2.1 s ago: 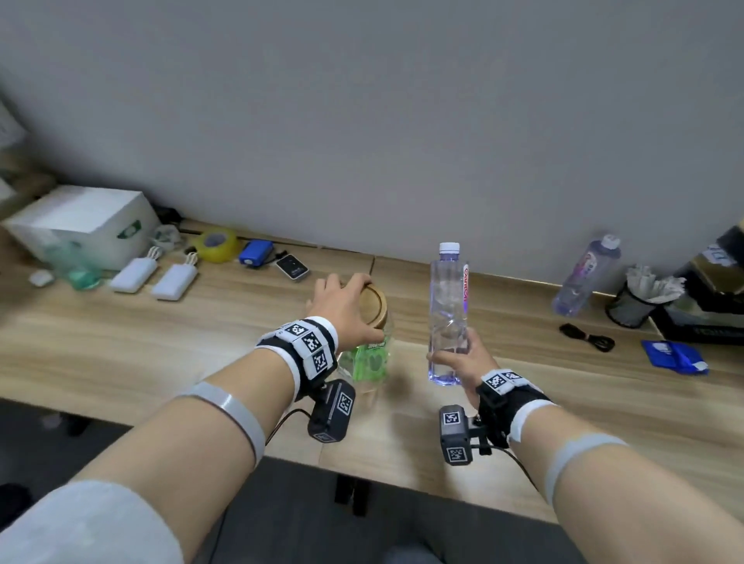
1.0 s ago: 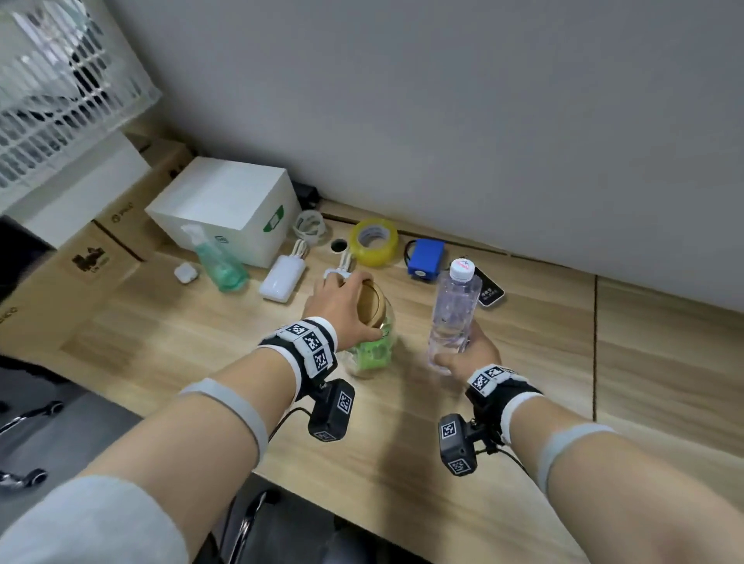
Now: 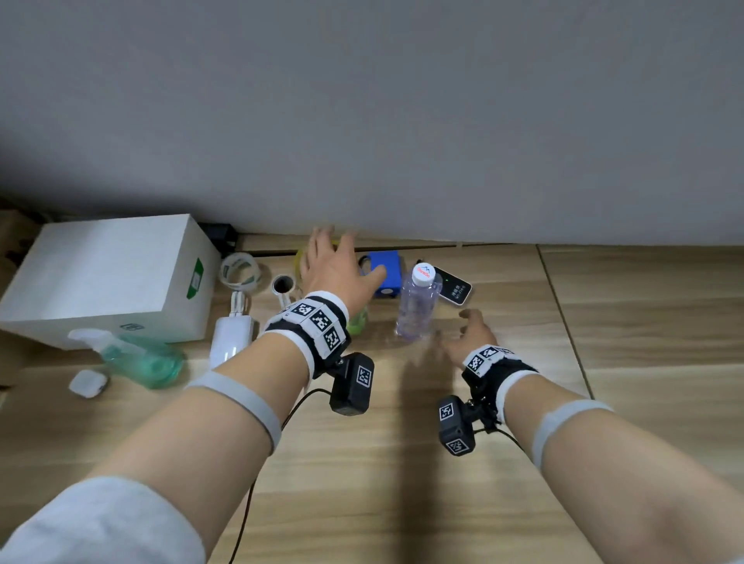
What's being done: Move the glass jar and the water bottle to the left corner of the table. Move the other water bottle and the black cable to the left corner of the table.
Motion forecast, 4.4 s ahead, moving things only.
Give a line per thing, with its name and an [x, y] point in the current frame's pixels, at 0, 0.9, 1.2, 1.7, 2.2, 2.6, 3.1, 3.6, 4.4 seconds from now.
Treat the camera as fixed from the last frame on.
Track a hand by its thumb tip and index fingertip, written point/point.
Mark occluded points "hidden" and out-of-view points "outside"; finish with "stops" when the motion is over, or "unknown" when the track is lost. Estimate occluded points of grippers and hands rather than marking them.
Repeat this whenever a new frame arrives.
clear water bottle with white cap: outside outside outside outside outside outside outside [733, 510] [263, 481]
coiled black cable: outside outside outside outside outside outside outside [692, 410] [362, 431]
left hand: [380, 268]/[353, 233] outside outside outside outside outside outside [675, 462]/[599, 433] [281, 457]/[231, 440]
right hand: [440, 335]/[461, 313] outside outside outside outside outside outside [672, 418]/[663, 408] [371, 433]/[366, 427]

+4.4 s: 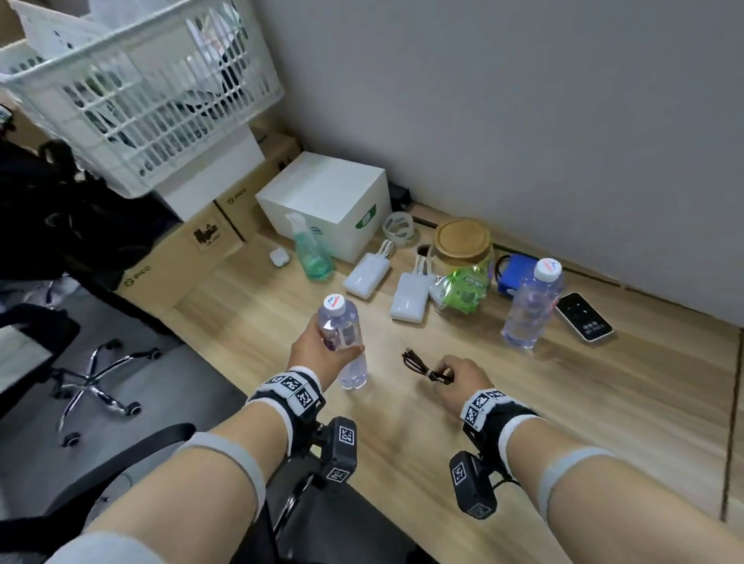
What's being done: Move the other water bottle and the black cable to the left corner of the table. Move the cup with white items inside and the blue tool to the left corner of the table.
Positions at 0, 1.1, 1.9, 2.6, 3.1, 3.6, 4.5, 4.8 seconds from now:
clear water bottle with white cap: [343, 341] [228, 234] [242, 253] stops
coiled black cable: [425, 367] [292, 290] stops
left hand: [361, 349]/[337, 319] [250, 254]/[244, 251] [480, 329]/[474, 344] unknown
right hand: [433, 386]/[433, 380] [296, 301]/[307, 284] [509, 409]/[503, 409] unknown

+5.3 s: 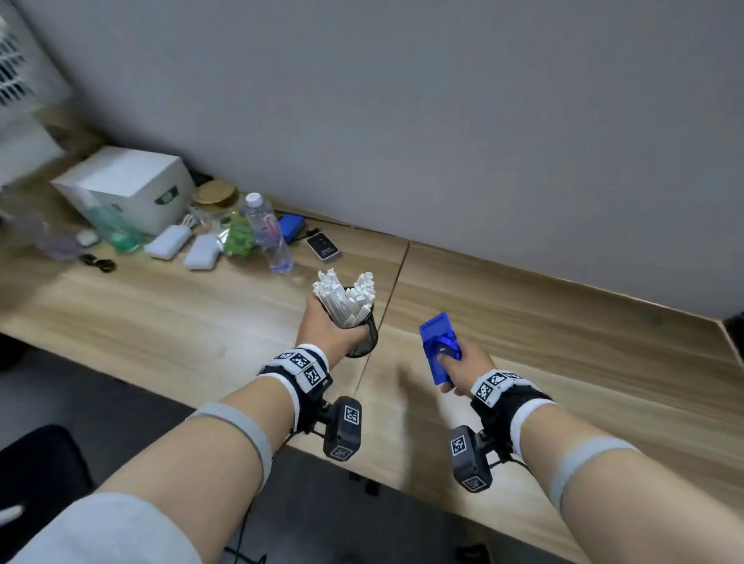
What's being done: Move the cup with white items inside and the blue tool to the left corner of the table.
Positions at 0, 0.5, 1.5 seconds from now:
black mesh cup with white items: [349, 314] [164, 312] [115, 255]
flat blue tool: [441, 345] [270, 324] [170, 276]
left hand: [367, 328]/[334, 298] [180, 321]/[143, 306] [123, 263]/[112, 250]
right hand: [445, 357]/[437, 352] [275, 327]/[265, 326] [185, 289]/[183, 274]

